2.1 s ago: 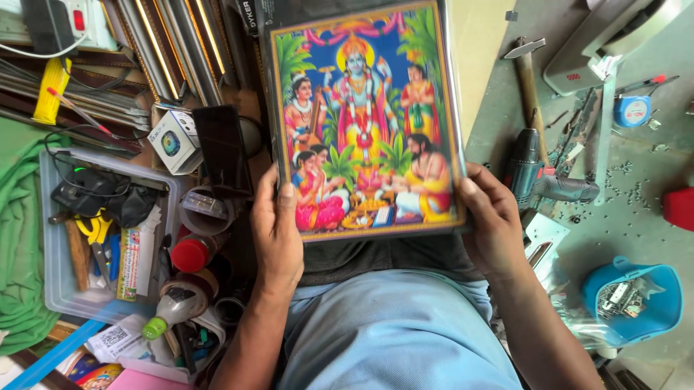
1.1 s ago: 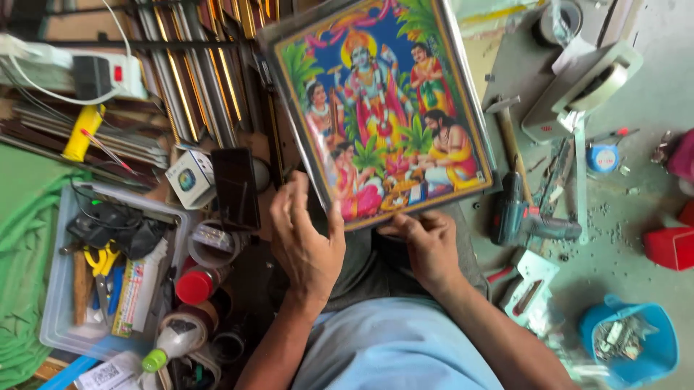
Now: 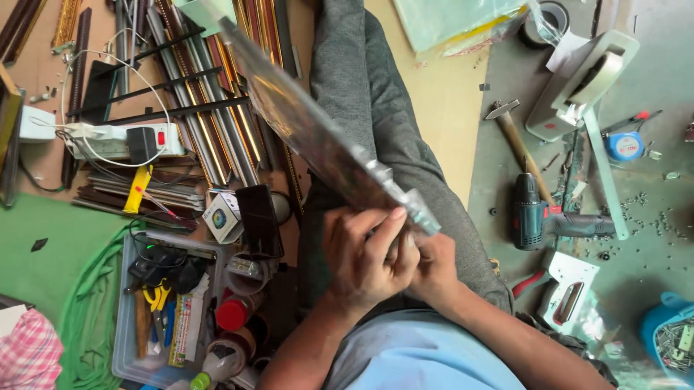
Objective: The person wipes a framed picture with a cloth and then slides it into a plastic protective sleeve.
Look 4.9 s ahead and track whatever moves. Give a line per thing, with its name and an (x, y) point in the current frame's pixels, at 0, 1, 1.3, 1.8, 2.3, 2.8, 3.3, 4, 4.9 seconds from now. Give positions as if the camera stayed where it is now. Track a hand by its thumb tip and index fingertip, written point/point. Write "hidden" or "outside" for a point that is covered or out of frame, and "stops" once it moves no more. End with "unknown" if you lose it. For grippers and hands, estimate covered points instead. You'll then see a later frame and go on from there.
framed deity picture in clear plastic sleeve: (323, 135) (330, 134) (351, 133) (342, 157) (351, 159) (348, 162) (364, 158) (368, 150) (367, 158)
left hand: (409, 229)/(398, 211) (438, 266)/(424, 247) (420, 250)/(414, 258) (325, 261)/(314, 266) (310, 245)/(301, 254) (310, 248)/(300, 256) (309, 236)/(305, 240) (325, 230)/(305, 218) (309, 205)/(305, 213)
right hand: (394, 248)/(401, 248) (401, 247)/(399, 227) (411, 244)/(410, 236) (391, 240)/(359, 200) (389, 243)/(350, 211) (391, 244)/(366, 214) (383, 242)/(352, 217) (387, 234)/(354, 205) (387, 234)/(349, 205)

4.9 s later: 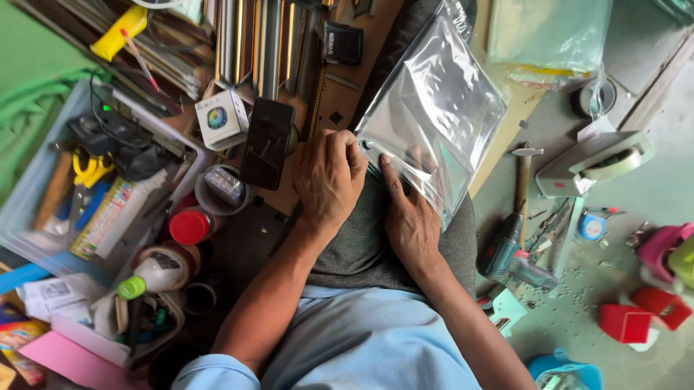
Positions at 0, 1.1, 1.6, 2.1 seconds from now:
framed deity picture in clear plastic sleeve: (432, 117) (427, 94) (543, 105) (473, 125)
left hand: (354, 139)/(349, 145) (360, 176)/(357, 170) (406, 181)/(401, 154) (376, 149)/(386, 143)
right hand: (401, 201)/(384, 158) (413, 177)/(427, 140) (535, 200)/(540, 195) (510, 229)/(521, 206)

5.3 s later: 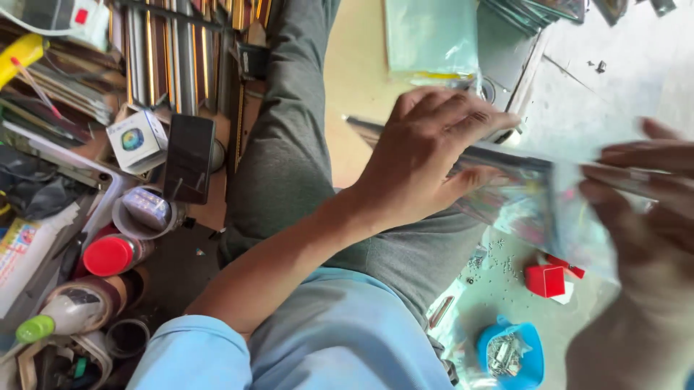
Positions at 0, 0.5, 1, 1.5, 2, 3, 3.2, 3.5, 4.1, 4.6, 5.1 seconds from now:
framed deity picture in clear plastic sleeve: (477, 179) (430, 176) (413, 182) (408, 182) (415, 183) (389, 165) (388, 153) (388, 140) (339, 172) (312, 184) (310, 188)
left hand: (492, 176)/(510, 115) (486, 190)/(489, 167) (455, 195)/(456, 177) (449, 197)/(453, 181) (453, 193)/(454, 179) (311, 113)/(288, 108) (299, 107)/(278, 97) (294, 99)/(275, 87) (221, 149)/(208, 150) (193, 173)/(184, 177) (176, 198)/(161, 203)

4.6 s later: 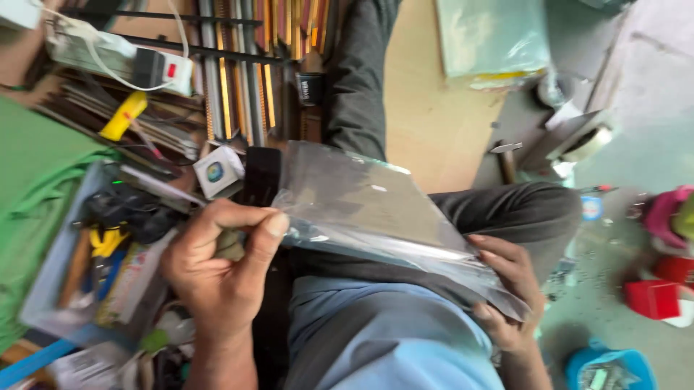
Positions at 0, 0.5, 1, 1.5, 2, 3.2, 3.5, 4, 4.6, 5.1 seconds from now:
framed deity picture in clear plastic sleeve: (380, 217) (377, 222) (377, 223) (378, 222) (359, 225) (364, 220) (381, 210) (333, 194) (364, 169) (401, 167)
left hand: (275, 217)/(267, 221) (261, 239)/(250, 244) (267, 231)/(244, 227) (247, 219)/(227, 220) (247, 213)/(222, 194) (282, 216)/(281, 211) (276, 181)/(283, 174) (263, 117)/(267, 130) (377, 106)/(375, 103) (401, 96)/(402, 79)
right hand: (483, 294)/(481, 253) (533, 265)/(514, 275) (518, 237)/(510, 264) (505, 271)/(516, 271) (458, 278)/(479, 253) (488, 265)/(485, 232) (490, 268)/(493, 231) (414, 327)/(421, 280) (569, 193)/(578, 195) (553, 176)/(570, 180)

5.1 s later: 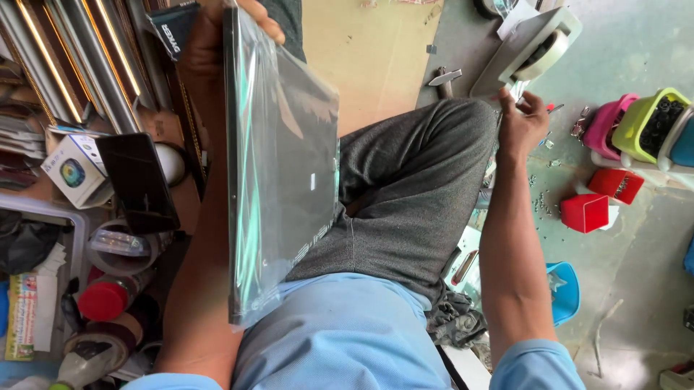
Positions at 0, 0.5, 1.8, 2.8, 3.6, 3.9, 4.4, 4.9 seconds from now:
framed deity picture in clear plastic sleeve: (282, 168) (281, 177) (281, 188) (268, 154) (295, 162) (283, 176) (291, 178) (281, 174)
left hand: (255, 52)/(249, 20) (244, 60)/(245, 35) (281, 78)/(272, 46) (277, 27)/(282, 4) (209, 112)/(233, 53) (217, 102)/(247, 41) (215, 102)/(244, 43) (209, 110)/(237, 55)
right hand: (503, 92)/(521, 93) (532, 89)/(525, 85) (416, 119)/(437, 64) (305, 106)/(332, 108) (501, 113)/(523, 113) (496, 111)/(514, 112) (532, 103)/(554, 106) (518, 97)/(545, 103)

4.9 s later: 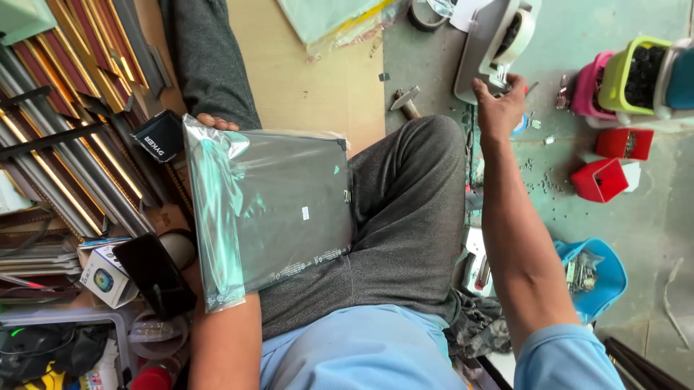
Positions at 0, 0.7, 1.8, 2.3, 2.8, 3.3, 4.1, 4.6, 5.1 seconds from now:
framed deity picture in clear plastic sleeve: (269, 211) (267, 214) (267, 189) (262, 192) (251, 192) (297, 175) (347, 229) (342, 214) (337, 216)
left hand: (194, 174)/(205, 125) (198, 174)/(205, 130) (241, 128)/(246, 117) (232, 139)/(222, 114) (245, 133)/(241, 122) (391, 208)/(400, 207) (479, 271)/(480, 269) (463, 250)/(467, 235) (469, 242)/(458, 234)
right hand: (478, 80)/(506, 77) (484, 98)/(483, 109) (257, 263)/(268, 253) (248, 264)/(277, 251) (227, 262)/(259, 251) (395, 213)/(418, 196) (441, 231)/(444, 228) (462, 249)/(478, 226) (481, 242)/(476, 232)

